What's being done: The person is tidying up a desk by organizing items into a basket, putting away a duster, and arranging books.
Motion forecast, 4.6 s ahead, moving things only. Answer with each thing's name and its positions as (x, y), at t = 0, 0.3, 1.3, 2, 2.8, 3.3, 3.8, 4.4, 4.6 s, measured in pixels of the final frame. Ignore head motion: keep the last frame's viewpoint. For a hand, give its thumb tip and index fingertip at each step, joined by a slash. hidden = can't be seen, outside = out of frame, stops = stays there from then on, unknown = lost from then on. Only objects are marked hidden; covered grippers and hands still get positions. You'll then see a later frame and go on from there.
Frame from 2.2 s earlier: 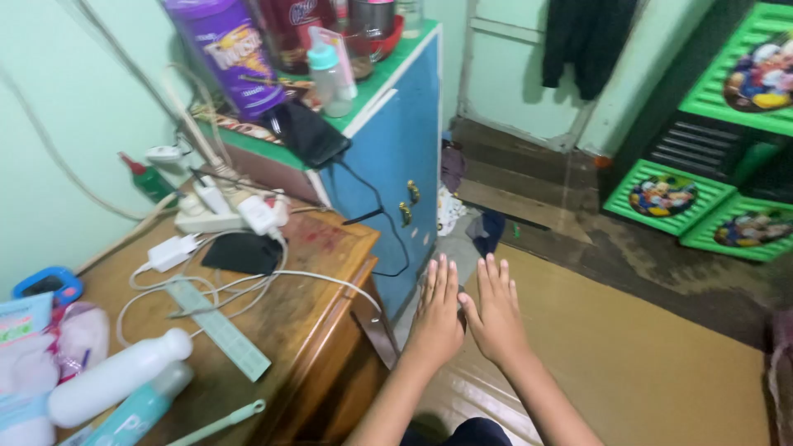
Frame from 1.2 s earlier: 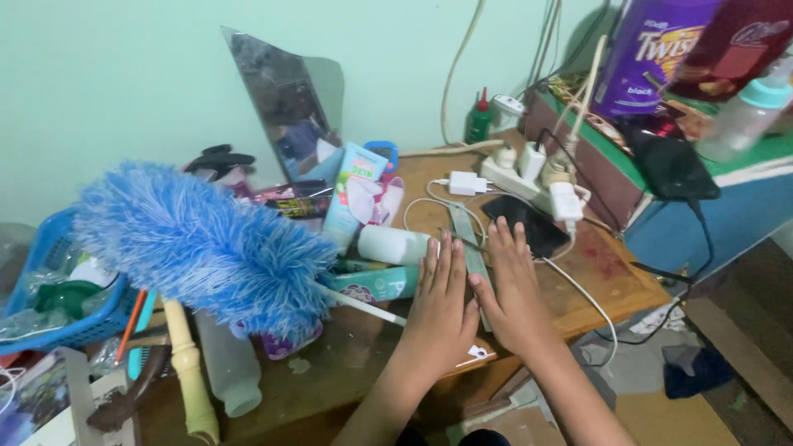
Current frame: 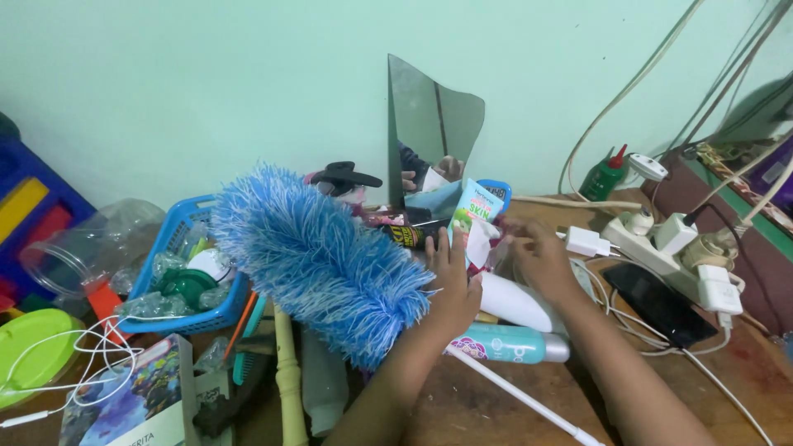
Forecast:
blue fluffy duster: (328, 266) (328, 266) (317, 265) (325, 265) (391, 150) (382, 165) (387, 168) (415, 152) (479, 152)
left hand: (480, 279)/(453, 227) (483, 292)/(462, 242) (436, 259)/(397, 221) (425, 253)/(384, 219) (425, 232)/(410, 196) (429, 228)/(392, 199) (435, 227)/(399, 201) (463, 241)/(435, 207) (483, 262)/(458, 216)
right hand: (509, 239)/(506, 221) (521, 241)/(520, 225) (488, 277)/(489, 264) (444, 372)/(443, 341) (484, 288)/(488, 271) (480, 289)/(481, 269) (483, 288)/(486, 276) (542, 248)/(550, 235) (597, 270)/(612, 265)

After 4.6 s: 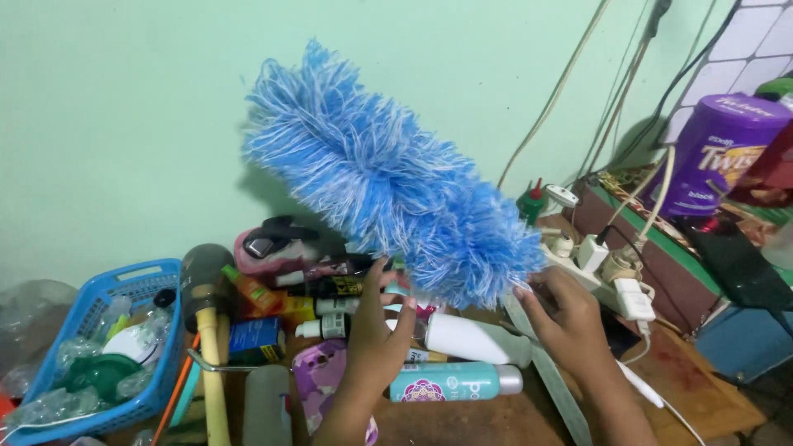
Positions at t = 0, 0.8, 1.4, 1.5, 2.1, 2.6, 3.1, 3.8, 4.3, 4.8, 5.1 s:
blue fluffy duster: (396, 192) (556, 284) (504, 268) stops
black smartphone: (615, 332) hidden hidden hidden (611, 309) (741, 223) (735, 222) (741, 239) (741, 239) hidden hidden
left hand: (413, 301)/(383, 258) (479, 347)/(481, 326) (476, 349)/(477, 325) (479, 348)/(478, 326) (482, 345)/(478, 321) (483, 350)/(479, 315) (478, 348)/(476, 313) (479, 346)/(477, 319) (426, 321)/(423, 302) (380, 300)/(377, 292) (363, 295)/(355, 280)
right hand: (518, 292)/(530, 285) (642, 388)/(652, 378) (616, 331)/(613, 308) (622, 332)/(616, 304) (612, 337)/(601, 299) (723, 256)/(770, 240) (703, 240)/(745, 232) (552, 335)/(557, 321) (474, 335)/(479, 328) (376, 301)/(378, 292) (364, 297)/(361, 289)

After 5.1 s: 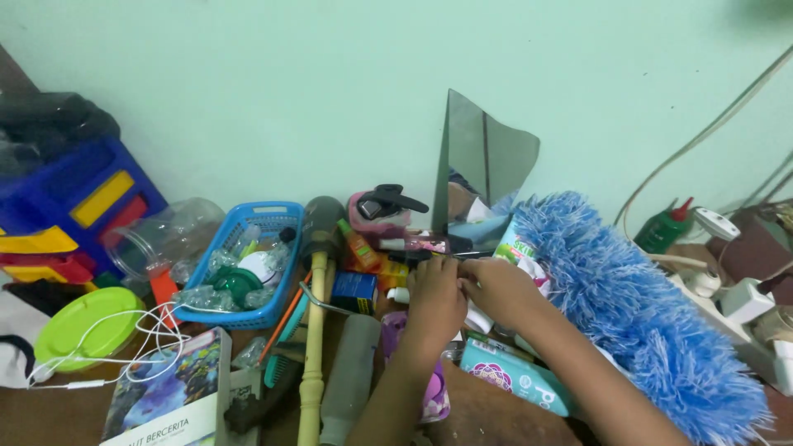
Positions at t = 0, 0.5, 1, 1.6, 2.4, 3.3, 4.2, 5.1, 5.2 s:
dark translucent water bottle: (323, 227) (323, 227) (323, 227) (323, 227) (294, 198) (256, 194) (256, 190) (371, 260) (361, 262)
blue plastic basket with small items: (242, 266) (242, 266) (242, 266) (242, 266) (242, 266) (242, 266) (242, 266) (259, 250) (264, 247)
left hand: (460, 283)/(456, 267) (460, 284)/(460, 266) (342, 241)/(337, 220) (275, 245)/(290, 207) (295, 245)/(315, 220) (284, 213)/(252, 172) (191, 187)/(199, 176) (225, 239)/(226, 242) (228, 235)/(233, 238)
right hand: (461, 285)/(460, 277) (461, 283)/(459, 275) (357, 267)/(366, 254) (307, 251)/(305, 244) (318, 284)/(307, 277) (319, 254)/(316, 223) (284, 218)/(306, 175) (395, 264)/(400, 214) (386, 259)/(391, 211)

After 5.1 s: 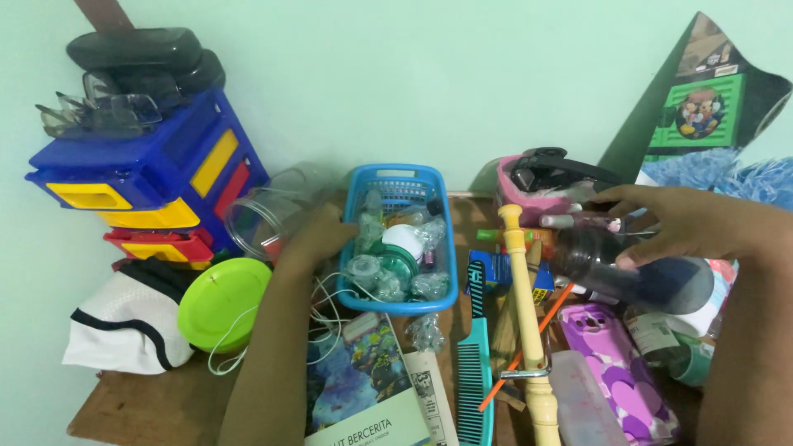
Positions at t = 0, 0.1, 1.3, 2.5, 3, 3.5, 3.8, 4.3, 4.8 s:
dark translucent water bottle: (634, 270) (632, 275) (587, 250) stops
blue plastic basket with small items: (396, 242) (405, 239) (467, 224) hidden hidden (644, 189) stops
clear plastic jar: (273, 213) (273, 213) (273, 213) (273, 213) (273, 213) (273, 213) (273, 213) (273, 213) (222, 167)
left hand: (355, 229)/(351, 231) (362, 224)/(360, 227) (402, 210)/(390, 192) (327, 167)/(341, 167) (376, 235)/(378, 229) (328, 238)/(336, 224) (233, 227)/(242, 215) (226, 212)/(222, 179) (254, 198)/(264, 163)
right hand: (616, 267)/(600, 200) (607, 262)/(592, 196) (514, 203)/(507, 198) unknown

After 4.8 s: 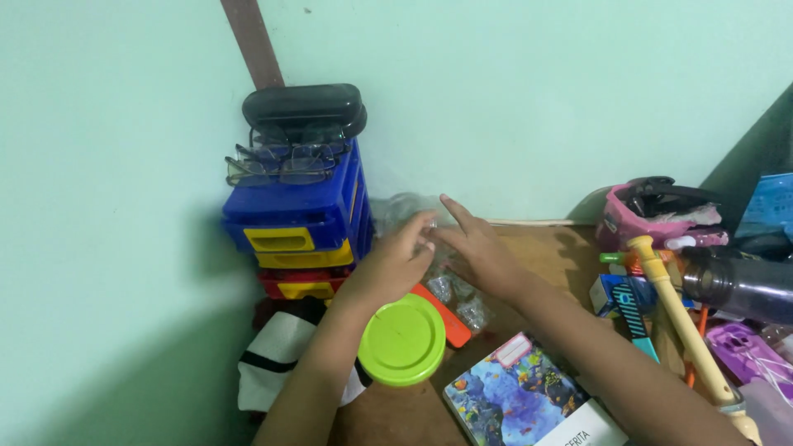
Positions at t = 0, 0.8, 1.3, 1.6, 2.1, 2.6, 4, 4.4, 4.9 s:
clear plastic jar: (413, 221) (480, 209) stops
crumpled clear plastic wrapper: (463, 273) (463, 273) (463, 273) (466, 277) (480, 275) (501, 185) hidden hidden hidden
crumpled clear plastic wrapper: (440, 289) (440, 289) (447, 292) (447, 290) (445, 273) (458, 245) (445, 267) (467, 237) (490, 172)
left hand: (431, 248)/(434, 212) (454, 276)/(453, 266) (452, 285)/(439, 289) (452, 281)/(437, 288) (454, 258)/(438, 270) (455, 234)/(457, 237) (454, 283)/(442, 269) (458, 247)/(462, 253) (454, 221)/(471, 212)
right hand: (448, 270)/(428, 231) (496, 233)/(492, 195) (478, 266)/(471, 259) (483, 282)/(477, 279) (487, 278)/(474, 268) (505, 201)/(507, 161) (482, 215)/(478, 186) (473, 241)/(471, 223) (496, 190)/(504, 170)

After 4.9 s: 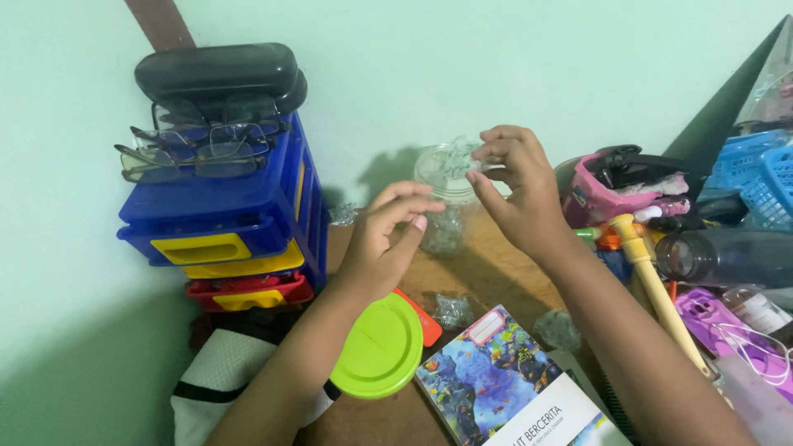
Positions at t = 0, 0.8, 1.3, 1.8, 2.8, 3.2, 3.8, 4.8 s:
crumpled clear plastic wrapper: (452, 310) (455, 316) (452, 275) (457, 248) hidden hidden hidden hidden
crumpled clear plastic wrapper: (558, 328) (558, 328) (561, 324) (566, 209) (467, 157) hidden hidden hidden
crumpled clear plastic wrapper: (342, 214) (342, 214) (342, 214) (342, 214) hidden hidden (392, 205) hidden
Laut Bercerita paperback book: (515, 390) (515, 390) (515, 390) (515, 390) hidden hidden hidden outside
left hand: (422, 219)/(441, 208) (450, 326)/(433, 327) (444, 292)/(436, 282) (459, 280)/(452, 256) (420, 216)/(407, 148) (379, 199)/(330, 122) (402, 215)/(371, 137) (516, 388)/(510, 344)
right hand: (468, 179)/(476, 156) (525, 280)/(531, 263) (560, 317)/(547, 298) (551, 211)/(556, 193) (483, 155)/(481, 145) (374, 197)/(342, 190) (390, 213)/(378, 193) (577, 420)/(559, 346)

